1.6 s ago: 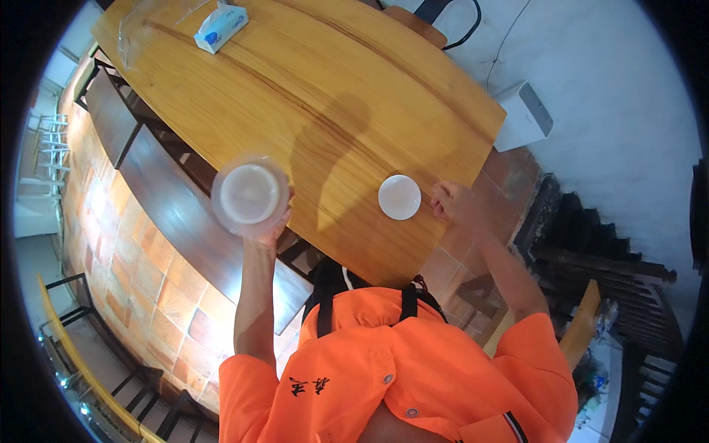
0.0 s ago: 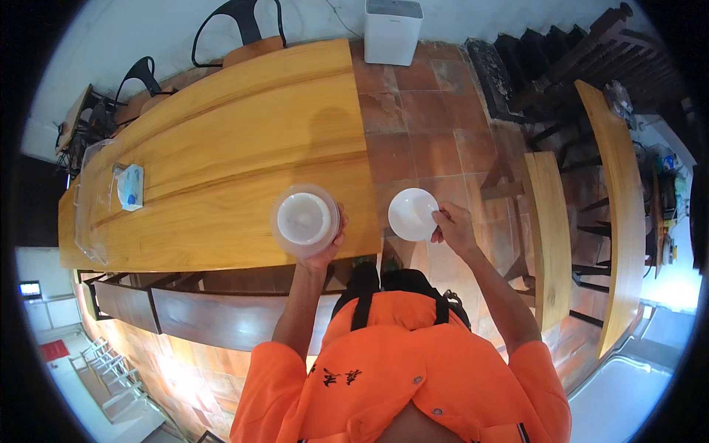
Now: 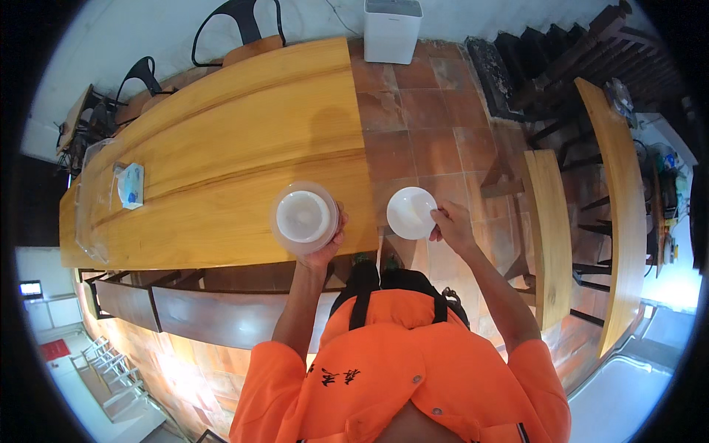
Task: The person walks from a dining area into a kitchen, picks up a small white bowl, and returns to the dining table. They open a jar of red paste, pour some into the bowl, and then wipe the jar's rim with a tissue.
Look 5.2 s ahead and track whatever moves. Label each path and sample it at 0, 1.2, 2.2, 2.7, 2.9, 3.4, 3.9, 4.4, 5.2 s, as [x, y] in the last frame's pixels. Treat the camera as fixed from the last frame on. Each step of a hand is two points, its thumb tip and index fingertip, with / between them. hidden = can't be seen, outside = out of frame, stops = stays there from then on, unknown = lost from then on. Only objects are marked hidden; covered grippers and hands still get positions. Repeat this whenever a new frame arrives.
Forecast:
jar of red paste with translucent lid: [306, 219] [261, 206] [249, 179] [249, 182] [245, 183] [226, 178] [202, 172] [240, 184] [245, 185]
small white bowl: [412, 213] [330, 189] [305, 180] stops
white paper tissue: [121, 176] [121, 176] [121, 176] [123, 180] [105, 178] [166, 131] [187, 131] [252, 153] [243, 154]
left hand: [294, 209]/[326, 199] [240, 194]/[258, 185] [223, 169]/[227, 171] [124, 192]/[123, 195] [102, 190]/[104, 188] [181, 151]/[195, 134] [199, 147]/[230, 134] [248, 208]/[233, 180] [242, 196]/[231, 169]
right hand: [432, 212]/[430, 215] [348, 180]/[355, 178] [248, 185]/[245, 158] [247, 192]/[244, 163] [243, 192]/[239, 162] [189, 138]/[197, 118] [214, 139]/[217, 134] [267, 154]/[265, 152] [258, 170]/[254, 161]

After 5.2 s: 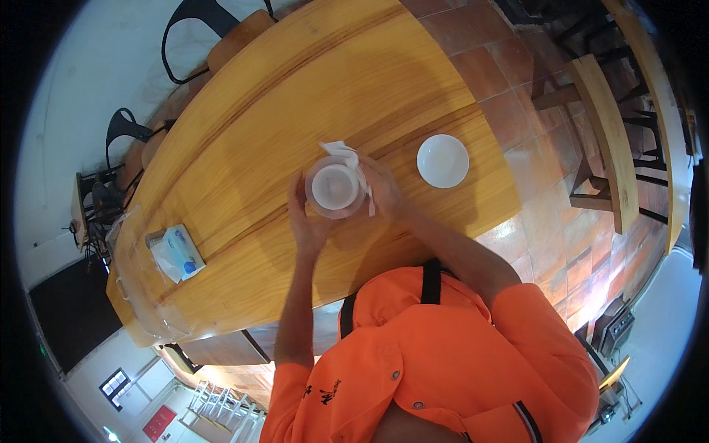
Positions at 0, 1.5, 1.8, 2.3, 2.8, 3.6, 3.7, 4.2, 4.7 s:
jar of red paste with translucent lid: [336, 188] [324, 200] [309, 197] [337, 179] [312, 194] [307, 186] [308, 187] [311, 194] [337, 190]
white paper tissue: [348, 158] [329, 166] [337, 162] [359, 163] [312, 158] [337, 153] [337, 154] [323, 161] [348, 163]
left hand: [344, 206]/[309, 178] [349, 213]/[316, 188] [344, 214]/[313, 183] [362, 198]/[321, 171] [335, 212]/[303, 180] [331, 205]/[296, 176] [331, 205]/[297, 176] [340, 211]/[313, 182] [359, 205]/[332, 165]
right hand: [360, 166]/[342, 155] [341, 167]/[325, 180] [342, 182]/[327, 165] [359, 156]/[341, 167] [320, 153]/[306, 166] [342, 141]/[316, 152] [342, 142]/[315, 153] [338, 168]/[325, 157] [359, 164]/[345, 157]

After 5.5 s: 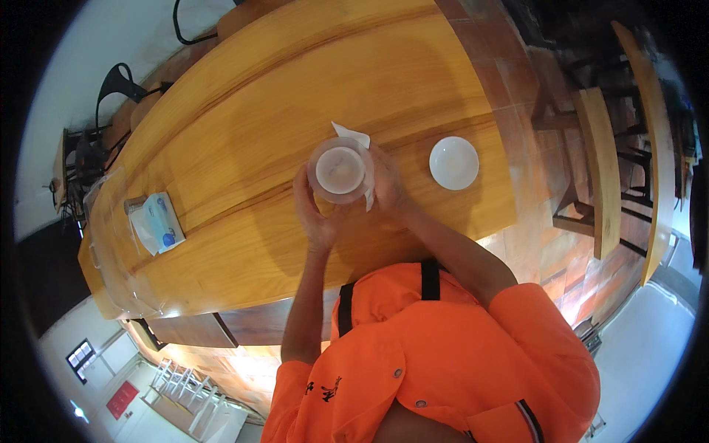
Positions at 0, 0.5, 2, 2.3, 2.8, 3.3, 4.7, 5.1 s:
jar of red paste with translucent lid: [340, 172] [336, 182] [341, 182] [333, 187] [326, 185] [314, 174] [336, 160] [330, 162]
white paper tissue: [356, 141] [320, 147] [355, 155] [330, 153] [348, 157] [335, 141] [441, 157] [398, 168]
left hand: [356, 193]/[315, 164] [348, 201]/[324, 168] [356, 207]/[303, 173] [362, 200]/[328, 178] [349, 201]/[313, 176] [334, 196]/[291, 164] [364, 175]/[333, 148] [345, 185]/[301, 167]
right hand: [369, 157]/[351, 147] [339, 144]/[321, 143] [360, 154]/[342, 151] [350, 158]/[333, 152] [358, 169]/[344, 154] [341, 131]/[312, 137] [459, 133]/[425, 121] [412, 142]/[389, 132]

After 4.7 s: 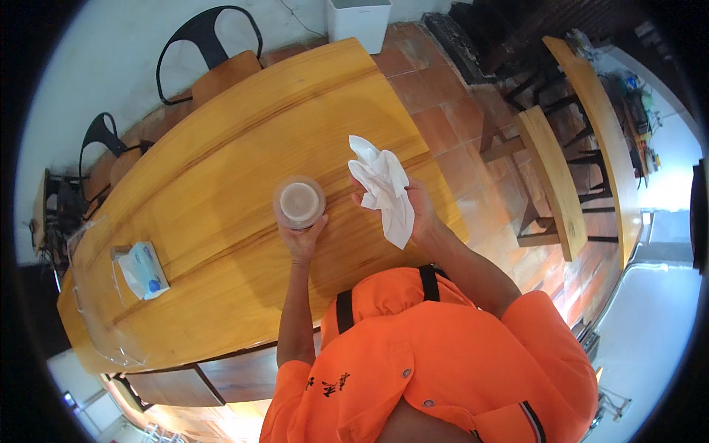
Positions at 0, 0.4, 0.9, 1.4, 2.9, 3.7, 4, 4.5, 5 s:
jar of red paste with translucent lid: [299, 204] [294, 204] [294, 204] [300, 198] [317, 202] [333, 205] [325, 208] [317, 201] [317, 212]
white paper tissue: [382, 188] [348, 201] [307, 290] [273, 209] [304, 202] hidden hidden hidden hidden
left hand: [324, 217]/[296, 197] [309, 226]/[271, 213] [292, 286]/[298, 267] [278, 218]/[267, 208] [303, 206]/[305, 193] [307, 202]/[313, 189] [301, 181]/[320, 177] [290, 202]/[310, 184] [293, 198]/[303, 193]
right hand: [393, 166]/[366, 161] [356, 178]/[338, 174] [324, 287]/[312, 287] [311, 182]/[310, 159] [330, 186]/[318, 176] [346, 189]/[336, 184] [345, 184]/[331, 181] [334, 187]/[326, 183] [323, 198]/[319, 188]

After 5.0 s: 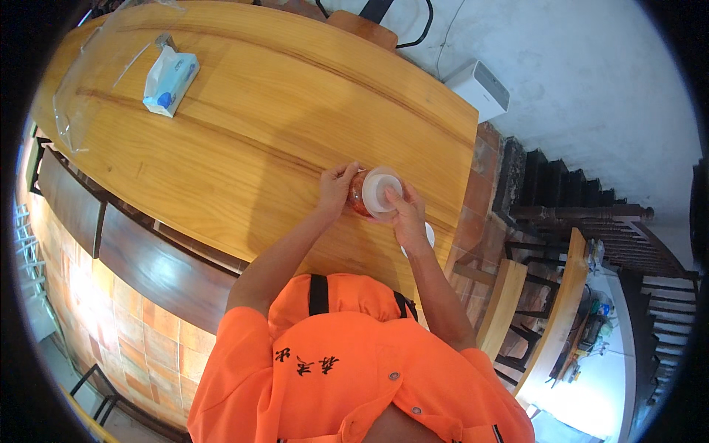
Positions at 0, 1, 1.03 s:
left hand: [356, 165]/[362, 168] [351, 185]/[358, 171] [351, 193]/[357, 178]

